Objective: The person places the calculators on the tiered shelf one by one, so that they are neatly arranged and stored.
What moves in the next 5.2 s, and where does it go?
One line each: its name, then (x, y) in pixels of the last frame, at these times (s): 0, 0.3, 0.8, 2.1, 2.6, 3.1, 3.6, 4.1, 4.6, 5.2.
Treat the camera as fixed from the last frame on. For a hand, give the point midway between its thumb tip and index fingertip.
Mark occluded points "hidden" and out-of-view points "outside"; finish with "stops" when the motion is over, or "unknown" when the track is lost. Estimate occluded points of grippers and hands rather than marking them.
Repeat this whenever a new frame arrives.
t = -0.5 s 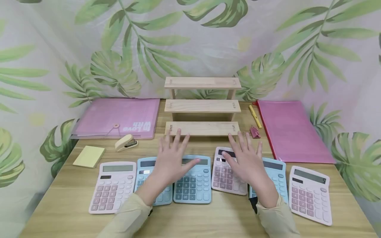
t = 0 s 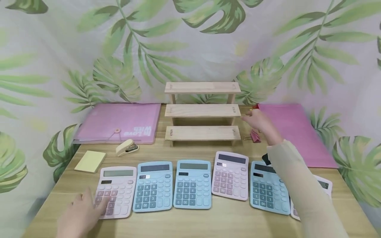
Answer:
pink calculator: (115, 192) (115, 192) (113, 193) (186, 136) (187, 130) stops
blue calculator: (154, 186) (154, 186) (154, 186) (154, 186) (154, 186) (154, 186) (154, 186) (154, 186) (152, 185) (183, 157)
left hand: (96, 190) (92, 196) (99, 196) (173, 141) (174, 138) (173, 137) (166, 139) (131, 164) (137, 169) (162, 147)
right hand: (235, 117) (228, 112) stops

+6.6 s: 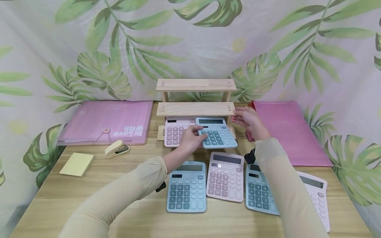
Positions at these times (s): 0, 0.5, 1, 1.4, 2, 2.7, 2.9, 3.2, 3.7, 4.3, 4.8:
blue calculator: (187, 186) (187, 186) (187, 186) (187, 186) (187, 186) (186, 187) (179, 186) (172, 135) (183, 106) stops
left hand: (198, 130) (203, 133) (204, 135) (204, 137) (194, 148) (165, 173) (160, 166) (154, 122) (162, 99) (163, 101) (165, 102)

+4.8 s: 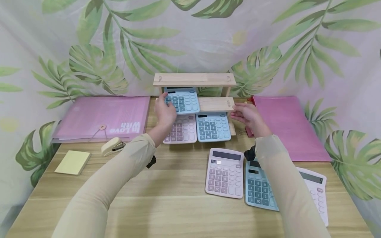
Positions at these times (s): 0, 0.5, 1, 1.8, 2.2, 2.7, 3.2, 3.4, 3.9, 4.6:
pink calculator: (225, 173) (225, 173) (225, 173) (225, 173) (221, 167) (222, 113) (217, 107) (217, 106) (213, 104) (213, 103)
left hand: (162, 98) (156, 98) (151, 105) stops
right hand: (226, 105) (226, 105) (226, 106) (227, 155) (216, 144) (224, 102) (220, 99) (221, 97) (216, 94) (214, 98)

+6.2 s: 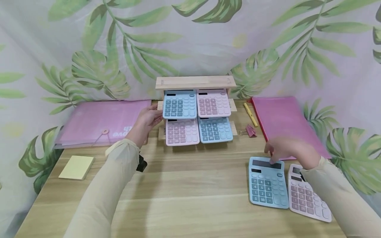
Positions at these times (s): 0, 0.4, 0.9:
blue calculator: (268, 182) (267, 182) (235, 146)

